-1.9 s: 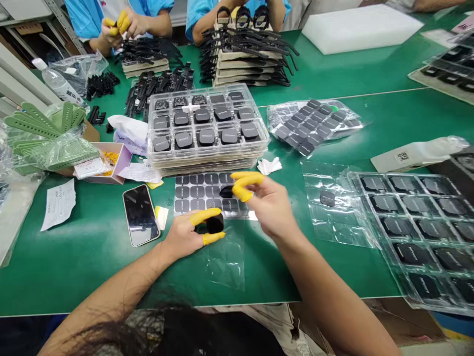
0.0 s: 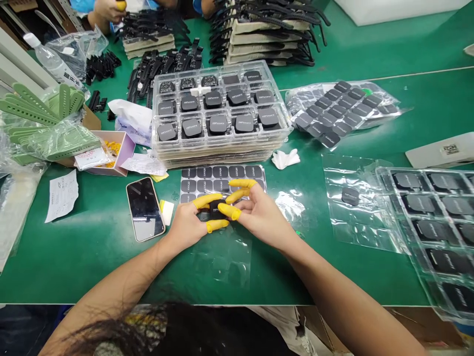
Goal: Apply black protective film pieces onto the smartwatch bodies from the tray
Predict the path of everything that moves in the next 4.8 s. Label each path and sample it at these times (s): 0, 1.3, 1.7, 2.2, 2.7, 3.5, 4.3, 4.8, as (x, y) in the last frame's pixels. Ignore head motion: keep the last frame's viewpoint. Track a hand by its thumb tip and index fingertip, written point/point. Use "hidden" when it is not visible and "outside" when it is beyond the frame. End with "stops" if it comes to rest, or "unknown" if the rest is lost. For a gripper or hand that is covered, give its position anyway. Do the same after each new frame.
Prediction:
black square smartwatch body: (216, 210) hidden (229, 76) stops
black square smartwatch body: (210, 81) (210, 87) (218, 164) (207, 213) (214, 219) (214, 217) (215, 212) (215, 218)
black protective film piece: (216, 209) hidden (229, 76) stops
left hand: (229, 226)/(222, 199) (222, 214)/(225, 195) (230, 223)/(217, 189) (227, 225)/(220, 199) (231, 234)/(218, 206) (231, 234)/(217, 203) (228, 227)/(219, 200) (227, 229)/(219, 204)
right hand: (217, 213)/(227, 189) (207, 93)/(210, 86) (213, 164)/(228, 157) (210, 210)/(213, 213) (265, 207)/(271, 188) (336, 195)/(352, 184) (270, 181)/(285, 175) (269, 182)/(271, 172)

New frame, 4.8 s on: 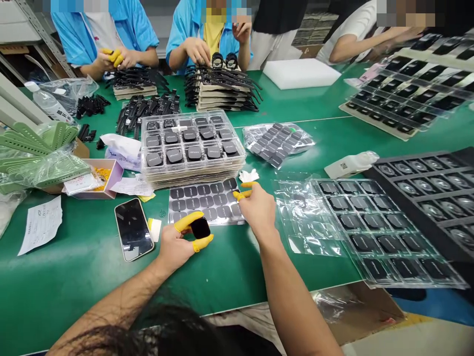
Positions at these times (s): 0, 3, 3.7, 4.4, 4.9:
black square smartwatch body: (200, 228) (185, 220) (193, 225) (195, 218) (191, 226)
clear sheet of black logo films: hidden (297, 238) (228, 245) (212, 254) (212, 254)
small white wiping cloth: (249, 176) (249, 176) (249, 176) (236, 189) (188, 223)
left hand: (210, 237)/(202, 217) (196, 227)/(185, 206) (203, 234)/(195, 213) (206, 227)/(197, 207) (206, 232)/(203, 211)
right hand: (241, 196)/(241, 188) (266, 166)/(264, 149) (210, 200)/(209, 192) (231, 192)/(230, 192) (201, 217)/(199, 221)

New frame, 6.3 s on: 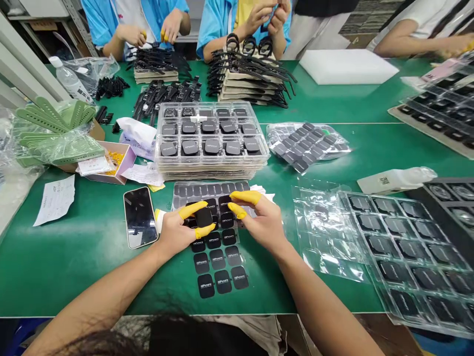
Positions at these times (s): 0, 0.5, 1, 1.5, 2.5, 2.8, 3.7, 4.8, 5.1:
black square smartwatch body: (204, 218) (202, 217) (202, 217) (195, 206) (208, 219) (207, 219) (207, 219) (213, 211) (207, 103)
black protective film piece: hidden hidden hidden (224, 206) (208, 218) (207, 219) (206, 219) (213, 211) (207, 103)
left hand: (212, 225)/(207, 205) (209, 223)/(205, 204) (210, 224)/(206, 206) (211, 218)/(199, 196) (214, 229)/(212, 206) (214, 229)/(212, 206) (213, 229)/(210, 206) (210, 222)/(210, 203) (209, 218)/(210, 201)
right hand: (233, 205)/(233, 196) (231, 204)/(236, 192) (224, 204)/(232, 194) (228, 204)/(232, 206) (207, 213)/(215, 212) (205, 214)/(213, 211) (206, 212)/(213, 211) (213, 213)/(215, 203) (209, 103)/(210, 100)

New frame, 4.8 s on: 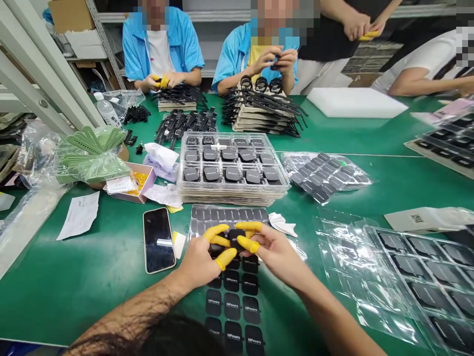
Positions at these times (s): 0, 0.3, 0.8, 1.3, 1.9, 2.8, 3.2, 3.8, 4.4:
black square smartwatch body: (235, 238) (229, 133) (228, 137) stops
black square smartwatch body: (208, 140) (208, 140) (209, 141) (224, 242) (224, 251) (228, 246) (229, 247) (225, 249) (217, 251)
black protective film piece: (235, 238) (229, 133) (228, 137) stops
small white wiping cloth: (282, 223) (282, 223) (282, 223) (282, 223) (282, 223) (282, 223) (272, 233) (244, 258) (234, 254)
left hand: (231, 250)/(230, 229) (230, 246)/(230, 227) (231, 248)/(232, 231) (239, 261)/(228, 226) stops
right hand: (237, 242)/(237, 230) (230, 133)/(231, 129) (207, 147)/(210, 142) (226, 239)/(228, 228) (225, 248)/(226, 247) (296, 229)/(302, 223) (264, 234)/(259, 230) (231, 244)/(228, 248) (234, 240)/(229, 241)

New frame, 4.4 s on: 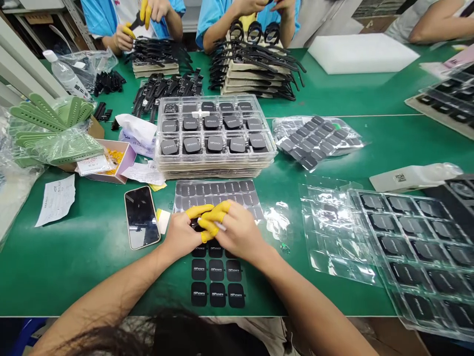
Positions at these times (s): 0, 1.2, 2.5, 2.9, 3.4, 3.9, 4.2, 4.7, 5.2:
black square smartwatch body: (199, 224) (205, 211) (210, 218) (212, 218) (210, 216) (192, 101) (191, 102) (190, 104) (188, 106)
black square smartwatch body: (171, 108) (171, 108) (171, 108) (171, 108) (171, 108) (171, 108) (169, 111) (179, 126) (205, 220)
black protective film piece: hidden hidden (211, 219) (212, 218) (210, 216) (192, 101) (191, 102) (190, 104) (188, 106)
small white wiping cloth: (218, 225) (252, 197) stops
left hand: (221, 232)/(214, 209) (217, 222)/(207, 199) (217, 230)/(215, 206) (222, 233)/(217, 205) (202, 206)/(204, 198) (201, 207)/(211, 202) (205, 209)/(213, 201) (213, 215)/(210, 200) (216, 230)/(213, 205)
right hand: (216, 213)/(212, 215) (251, 212)/(252, 214) (208, 215)/(216, 212) (208, 219)/(213, 201) (208, 223)/(209, 206) (192, 99)/(192, 95) (176, 113)/(180, 110) (173, 133)/(182, 130) (203, 214)/(206, 214)

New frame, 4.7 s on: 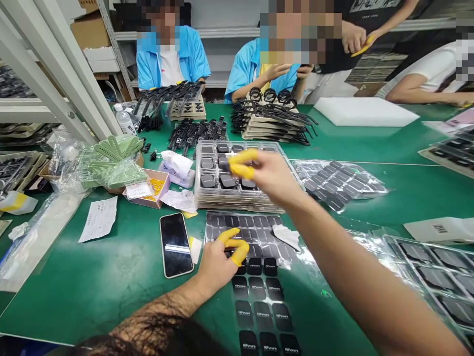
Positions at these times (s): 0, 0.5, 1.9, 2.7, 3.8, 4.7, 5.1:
black square smartwatch body: (236, 168) (245, 253) (242, 255) (245, 253) (251, 259) (259, 274) (262, 278)
clear sheet of black logo films: (261, 309) (261, 309) (261, 309) (261, 309) (261, 309) (269, 299) (277, 308)
small white wiping cloth: (286, 236) (286, 236) (248, 264) (257, 244) (321, 235) stops
left hand: (249, 250)/(243, 233) (250, 266)/(246, 238) (250, 271)/(247, 243) (252, 266)/(243, 241) (251, 266)/(248, 245) (265, 292)/(263, 262) (270, 299)/(266, 266)
right hand: (223, 171)/(227, 168) (241, 247)/(242, 247) (249, 253)/(243, 256) (251, 242)/(247, 243) (255, 249)/(255, 247) (262, 246)/(262, 248) (263, 244)/(266, 247)

